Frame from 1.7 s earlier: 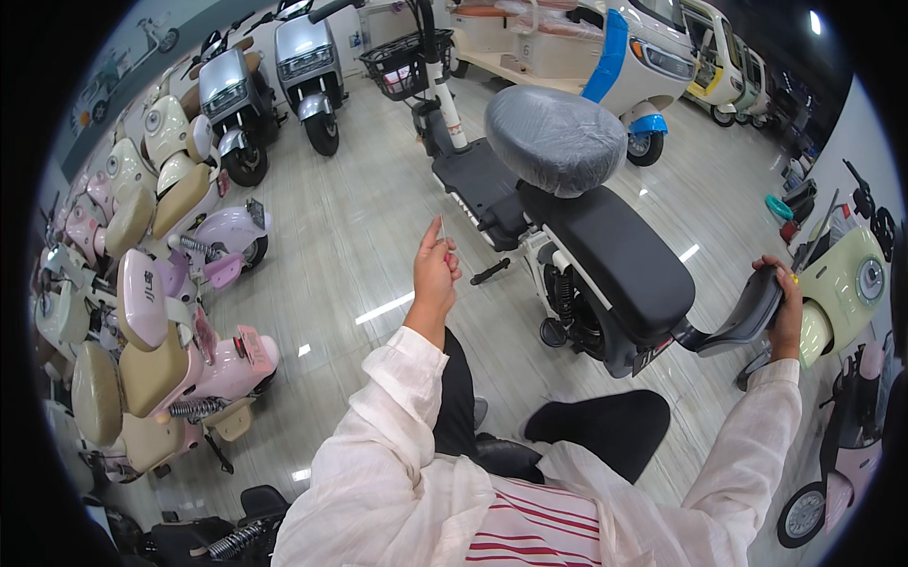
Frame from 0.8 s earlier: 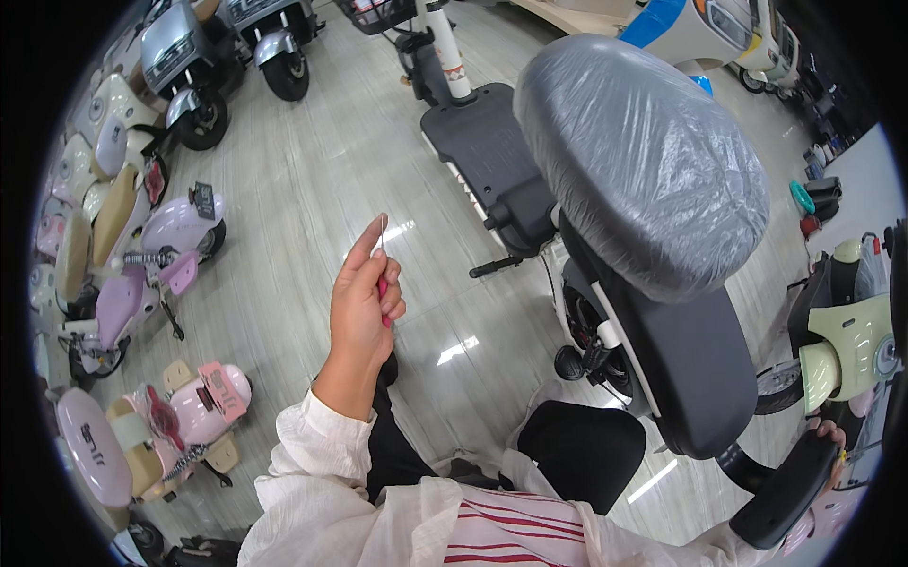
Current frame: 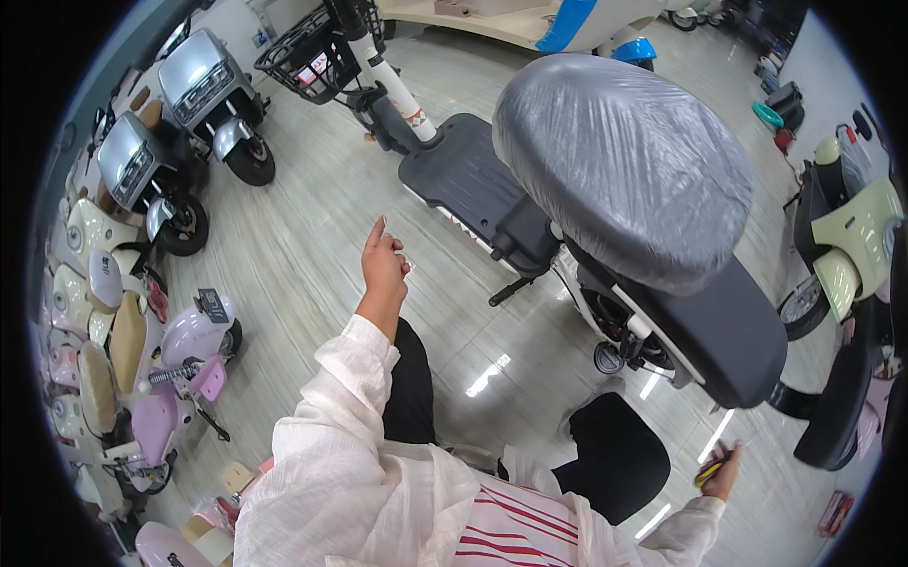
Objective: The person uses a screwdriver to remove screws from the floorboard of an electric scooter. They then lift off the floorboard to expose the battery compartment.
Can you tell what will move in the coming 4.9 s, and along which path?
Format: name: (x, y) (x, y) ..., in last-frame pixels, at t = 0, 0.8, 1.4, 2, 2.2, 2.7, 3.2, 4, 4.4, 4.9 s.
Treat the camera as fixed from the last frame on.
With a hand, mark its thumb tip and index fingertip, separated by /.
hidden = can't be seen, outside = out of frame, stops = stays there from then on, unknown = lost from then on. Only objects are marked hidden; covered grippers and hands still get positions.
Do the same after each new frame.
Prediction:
small pink-handled screwdriver: hidden (337, 259) (375, 223) (435, 185) (448, 225) (457, 252) (482, 310) (541, 381) (469, 367) (396, 260)
long screwdriver with yellow and black handle: (711, 466) (486, 375) (485, 384) (500, 386) (485, 327) hidden hidden (481, 342) stops
left hand: (388, 238)/(380, 220) (331, 238)/(329, 213) (373, 199)/(382, 199) (437, 168)/(441, 173) (463, 212)/(462, 211) (480, 246)/(479, 241) (482, 284)/(484, 278) (411, 197)/(429, 173) (411, 211)/(435, 188) (398, 181)/(420, 172)
right hand: (742, 440)/(722, 442) (494, 410)/(506, 406) (491, 406)/(496, 403) (498, 393)/(502, 396) (483, 328)/(484, 333) (472, 252)/(480, 244) (465, 305)/(472, 300) (538, 378)/(553, 367) (462, 380)/(474, 362) (394, 287)/(398, 265)

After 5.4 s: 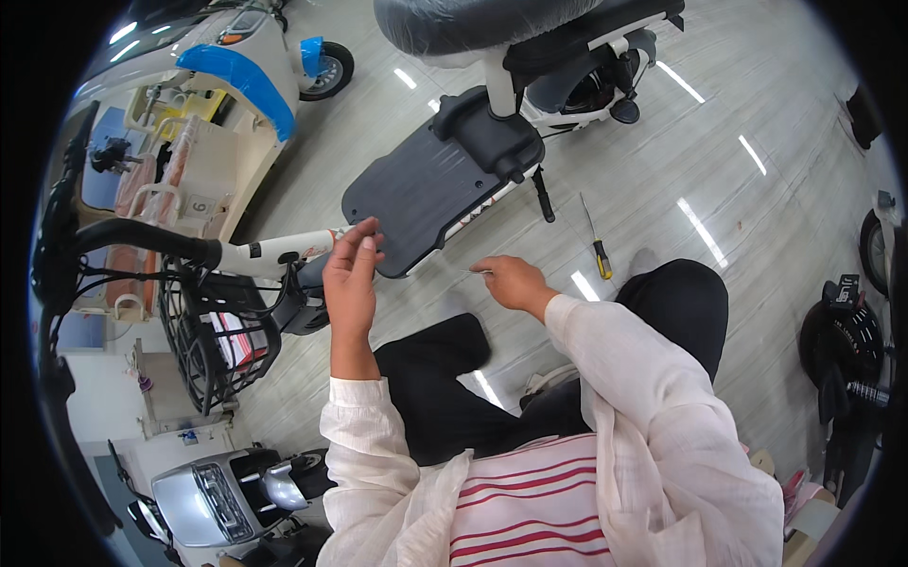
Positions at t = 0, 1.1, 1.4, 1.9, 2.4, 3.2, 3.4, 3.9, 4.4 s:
small pink-handled screwdriver: (485, 271) (444, 243) (442, 246) hidden hidden hidden hidden hidden hidden
left hand: (370, 240)/(375, 224) (366, 234)/(367, 226) (354, 245)/(352, 237) (267, 274)/(271, 280) (233, 267)/(231, 277) (240, 265)/(230, 279) (244, 262)/(230, 273) (315, 264)/(307, 269) (428, 265)/(433, 267)
right hand: (492, 276)/(477, 270) (459, 271)/(444, 259) (453, 275)/(442, 262) (459, 259)/(447, 256) (458, 250)/(457, 253) (446, 266)/(454, 262) stops

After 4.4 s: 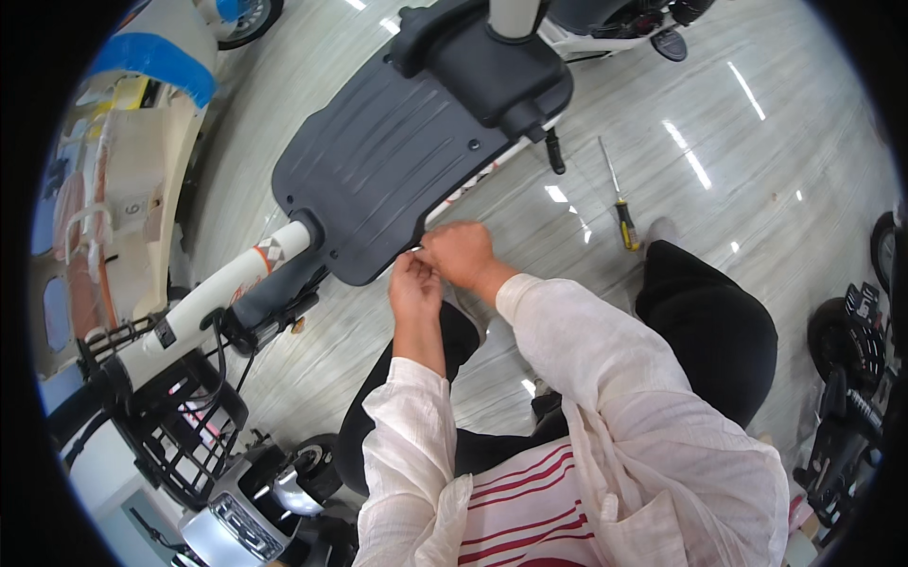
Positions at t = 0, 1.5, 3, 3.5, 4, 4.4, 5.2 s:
long screwdriver with yellow and black handle: (619, 197) (602, 197) (456, 213) (453, 240) (419, 231) (409, 235) (419, 253)
left hand: (399, 255)/(406, 257) (411, 253)/(414, 250) (358, 287)/(367, 286) (239, 371)/(245, 349) (243, 360)/(252, 339) (241, 362)/(254, 336) (248, 357)/(263, 329)
right hand: (415, 258)/(431, 255) (616, 228)/(626, 214) (493, 219)/(506, 195) (485, 242)/(500, 218) (481, 218)/(490, 186) (478, 215)/(488, 181) (477, 233)/(507, 202)

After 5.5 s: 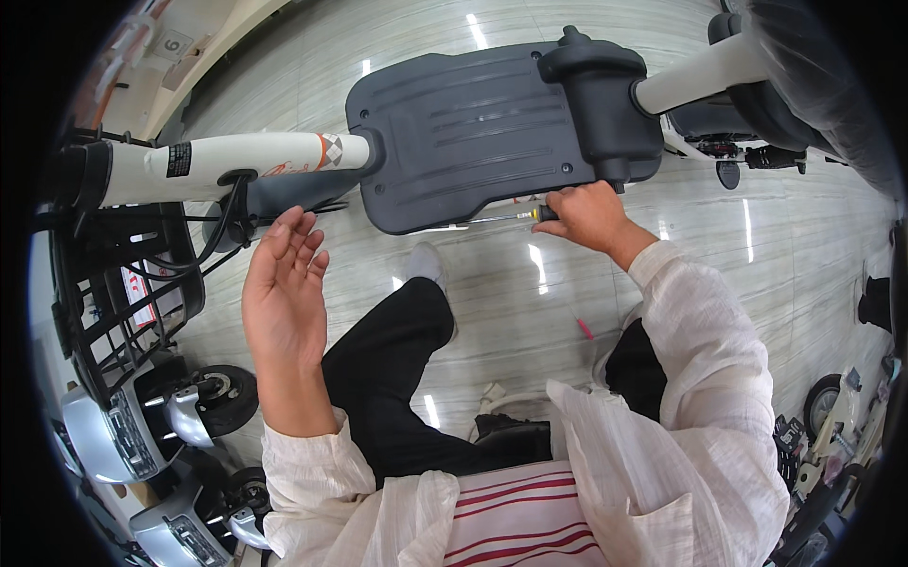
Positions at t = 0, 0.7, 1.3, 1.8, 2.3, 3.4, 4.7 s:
long screwdriver with yellow and black handle: (525, 215) (521, 208) (499, 188) (605, 278) (609, 294) (773, 163) (669, 281)
small tan wooden block: (492, 393) (492, 393) (492, 393) (492, 393) (492, 393) (492, 393) (647, 286)
left hand: (274, 230)/(299, 211) (263, 146)/(267, 150) (253, 148)/(266, 152) (266, 151)/(269, 155) (346, 229)/(358, 204) (410, 146)/(390, 137) (454, 272)/(439, 224)
right hand: (537, 232)/(565, 211) (536, 226)/(562, 204) (527, 200)/(546, 168) (626, 291)/(627, 285) (596, 310)/(602, 315) (768, 175)/(771, 170) (662, 295)/(654, 304)

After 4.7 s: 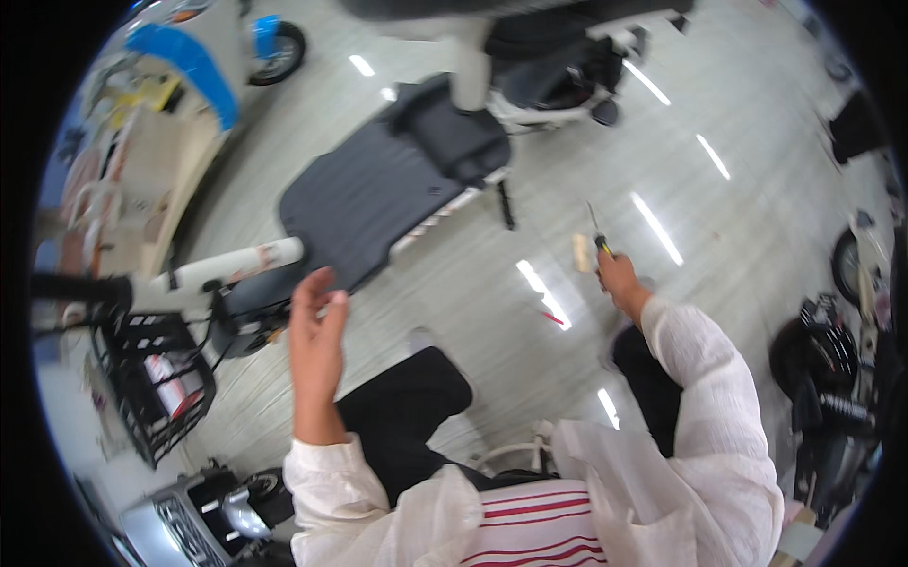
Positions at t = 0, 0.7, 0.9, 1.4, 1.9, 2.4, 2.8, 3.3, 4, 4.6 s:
long screwdriver with yellow and black handle: (599, 237) (429, 343) (416, 336) (413, 332) (413, 336) (413, 337) (413, 338) (413, 334) (404, 345) (409, 333)
left hand: (336, 292)/(326, 269) (391, 293)/(394, 285) (382, 290)/(376, 280) (380, 290)/(372, 280) (381, 290)/(374, 280) (382, 291)/(373, 281) (381, 291)/(374, 281) (372, 287)/(376, 280) (368, 284)/(371, 275) (291, 264)/(294, 255)
right hand: (598, 252)/(597, 265) (444, 374)/(443, 377) (433, 364)/(433, 365) (427, 360)/(429, 358) (428, 361)/(429, 359) (427, 363)/(428, 361) (427, 363)/(428, 365) (425, 369)/(435, 369) (419, 383)/(432, 376) (423, 380)/(443, 371)

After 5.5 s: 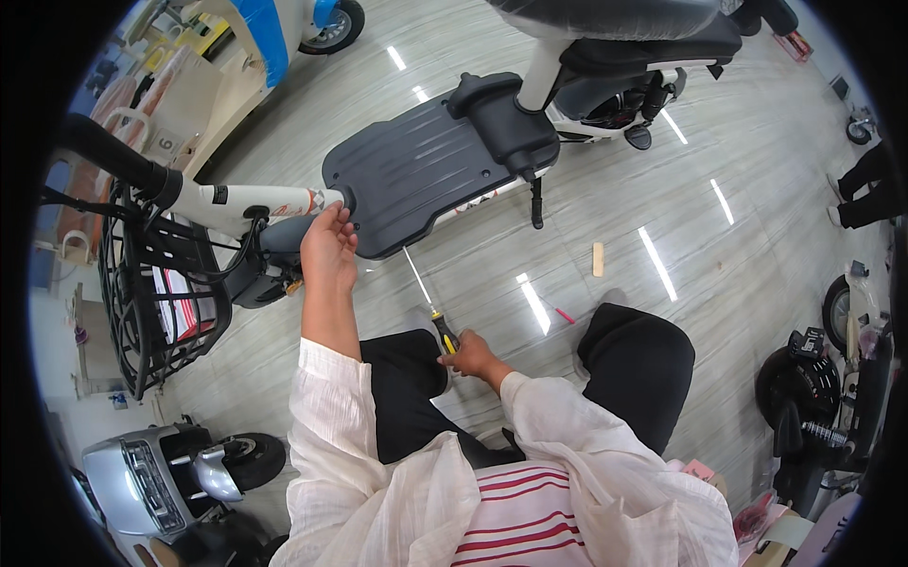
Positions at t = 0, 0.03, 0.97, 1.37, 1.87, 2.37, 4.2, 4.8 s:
long screwdriver with yellow and black handle: (431, 306) (431, 307) (434, 310) (429, 300) (439, 302) (497, 346) (513, 377) (513, 377)
left hand: (332, 208)/(342, 202) (333, 207)/(343, 202) (407, 256)/(410, 253) (400, 247)/(401, 249) (398, 244)/(399, 249) (399, 246)/(406, 246) (367, 266)/(375, 262) (353, 259)/(371, 250)
right hand: (442, 357)/(453, 347) (444, 355)/(454, 346) (444, 363)/(461, 351) (434, 365)/(455, 346) (445, 351)/(453, 337) (522, 374)/(528, 364) (545, 292)/(545, 263) (544, 288)/(553, 263)

